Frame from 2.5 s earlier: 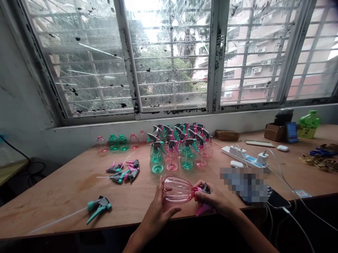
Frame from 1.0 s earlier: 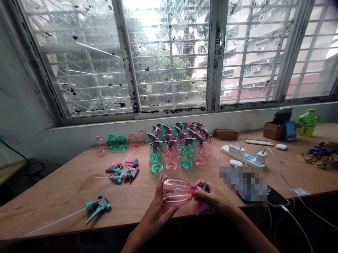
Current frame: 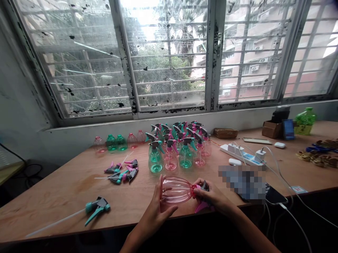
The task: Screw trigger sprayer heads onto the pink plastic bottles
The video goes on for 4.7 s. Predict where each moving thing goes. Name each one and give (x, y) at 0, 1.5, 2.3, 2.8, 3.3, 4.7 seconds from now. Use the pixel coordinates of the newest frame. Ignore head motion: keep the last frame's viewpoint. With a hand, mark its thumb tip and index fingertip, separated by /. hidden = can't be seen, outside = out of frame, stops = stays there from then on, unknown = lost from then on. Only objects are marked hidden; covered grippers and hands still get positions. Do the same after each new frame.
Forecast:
left hand: (175, 204)/(161, 175) (174, 206)/(161, 176) (175, 206)/(160, 176) (175, 205)/(160, 176) (175, 207)/(159, 176) (169, 200)/(164, 175)

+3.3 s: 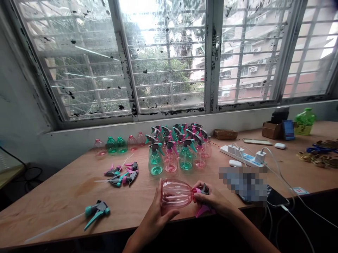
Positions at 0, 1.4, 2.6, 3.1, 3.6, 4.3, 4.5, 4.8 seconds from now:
left hand: (176, 209)/(160, 178) (169, 203)/(164, 177) (168, 209)/(164, 179) stops

